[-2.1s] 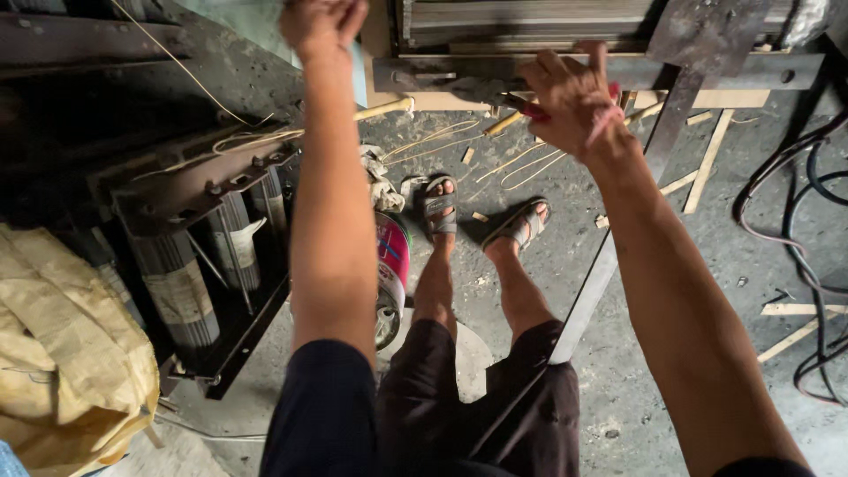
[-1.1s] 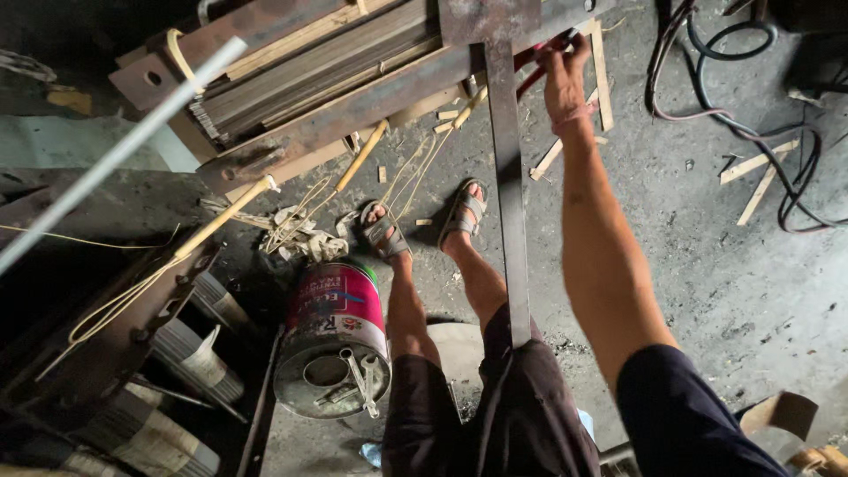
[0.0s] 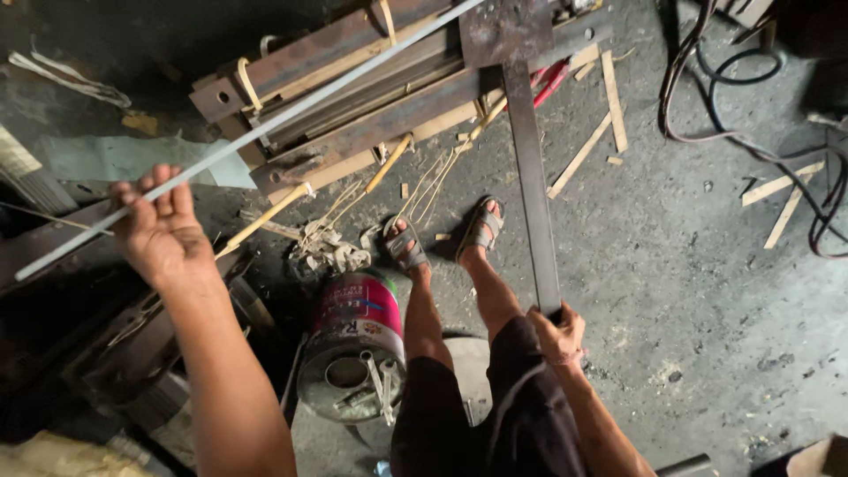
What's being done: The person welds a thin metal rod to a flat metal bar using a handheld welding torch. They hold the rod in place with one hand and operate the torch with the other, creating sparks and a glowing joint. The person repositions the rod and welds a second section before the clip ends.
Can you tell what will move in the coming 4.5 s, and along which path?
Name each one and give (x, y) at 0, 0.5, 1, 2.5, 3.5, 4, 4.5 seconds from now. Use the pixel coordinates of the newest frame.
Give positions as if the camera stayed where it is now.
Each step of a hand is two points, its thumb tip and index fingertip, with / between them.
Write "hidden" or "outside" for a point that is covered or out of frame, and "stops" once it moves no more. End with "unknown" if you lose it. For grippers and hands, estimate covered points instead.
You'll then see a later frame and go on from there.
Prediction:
thin silver metal rod: (262, 129) (253, 123) (250, 116) (251, 106) stops
left hand: (119, 190)/(125, 186) (125, 167)/(127, 171) (126, 157)/(125, 166) (110, 155)/(103, 161) stops

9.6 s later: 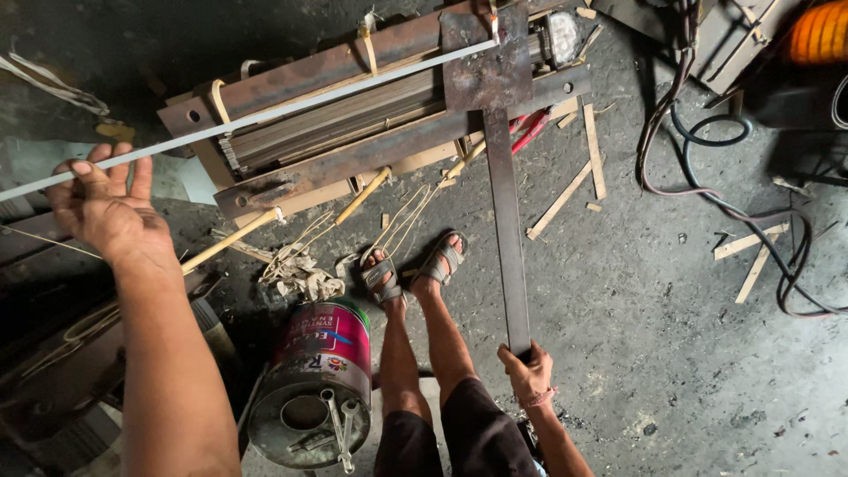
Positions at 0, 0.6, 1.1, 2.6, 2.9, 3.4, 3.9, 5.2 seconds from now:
flat metal bar with square plate: (505, 199) (508, 199) (508, 198) (510, 197) (513, 192) (511, 193) (507, 192) (483, 216)
left hand: (76, 161)/(72, 165) (78, 164)/(76, 167) (77, 166)/(78, 167) (81, 168)/(78, 171) (84, 167)/(75, 171) (85, 163)/(73, 169) (86, 162)/(78, 167) (109, 167)/(103, 165)
right hand: (502, 348)/(507, 352) (504, 347)/(510, 352) (504, 348)/(510, 353) (501, 344)/(510, 353) (502, 344)/(509, 348) (499, 340)/(508, 344) (499, 332)/(503, 333) (514, 360)/(524, 362)

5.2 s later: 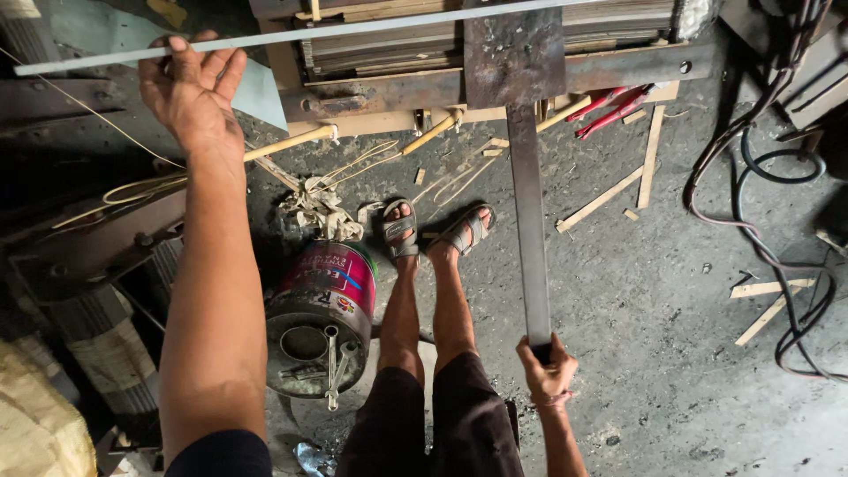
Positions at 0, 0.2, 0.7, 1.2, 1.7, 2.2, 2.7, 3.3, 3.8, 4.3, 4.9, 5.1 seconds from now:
thin silver metal rod: (318, 32) (318, 31) (327, 40) (336, 43) (337, 41) (342, 44) (331, 45) (347, 47) (349, 52) (346, 50) (333, 48) (325, 46)
flat metal bar with square plate: (529, 192) (531, 189) (537, 195) (521, 197) (522, 195) (503, 193) (515, 195) (490, 200) (526, 195) (537, 187) (544, 181) (524, 179)
left hand: (175, 39)/(167, 36) (174, 38)/(164, 37) (184, 53)/(173, 49) (191, 56)/(179, 53) (191, 55)/(181, 52) (192, 61)/(179, 60) (192, 56)/(186, 53) (193, 62)/(183, 58) (198, 67)/(183, 67) (188, 62)/(182, 62) (179, 61)/(171, 60) (176, 57)/(159, 54)
right hand: (524, 341)/(532, 346) (534, 338)/(542, 343) (546, 350)/(553, 353) (522, 350)/(532, 356) (526, 354)/(533, 358) (492, 344)/(502, 357) (514, 358)/(523, 366) (467, 356)/(476, 353) (509, 364)/(519, 371) (535, 335)/(542, 339) (546, 327)/(555, 329) (516, 337)/(526, 334)

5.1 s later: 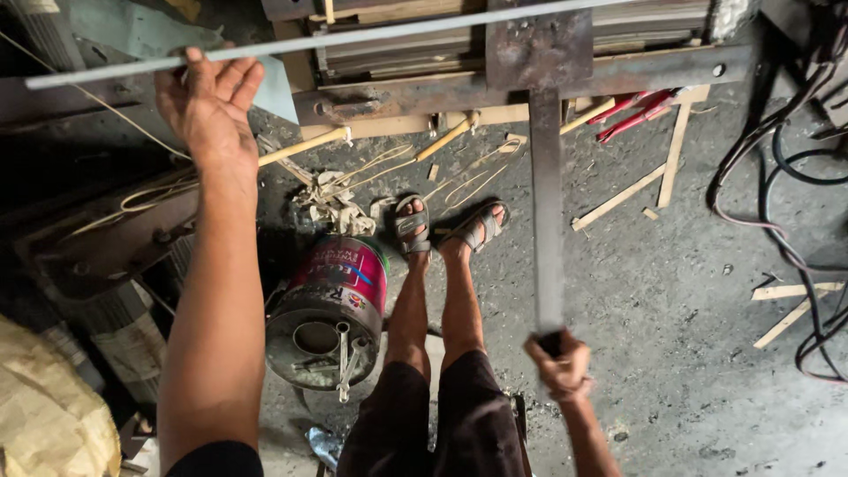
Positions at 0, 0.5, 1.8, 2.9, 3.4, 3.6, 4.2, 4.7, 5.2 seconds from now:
thin silver metal rod: (342, 37) (345, 29) (327, 40) (365, 35) (353, 32) (364, 33) (353, 28) (345, 25) (352, 28)
red-handled pliers: (636, 109) (636, 109) (636, 109) (641, 216) (579, 95) (552, 111) (541, 92) (528, 99) (651, 157)
flat metal bar with square plate: (546, 180) (508, 181) stops
left hand: (191, 51)/(175, 47) (198, 38)/(179, 35) (237, 47)/(197, 51) (250, 43)/(229, 30) (249, 37)/(217, 31) (255, 41)/(242, 34) (247, 30)/(232, 25) (247, 29)/(227, 13) (244, 33)/(219, 19)
right hand: (530, 337)/(540, 334) (466, 349)/(480, 343) (541, 277)/(551, 264) (624, 219)/(600, 207) (559, 124)/(548, 128) (540, 129)/(537, 144) (539, 128)/(531, 132) (522, 125)/(513, 143) (614, 206)/(606, 209)

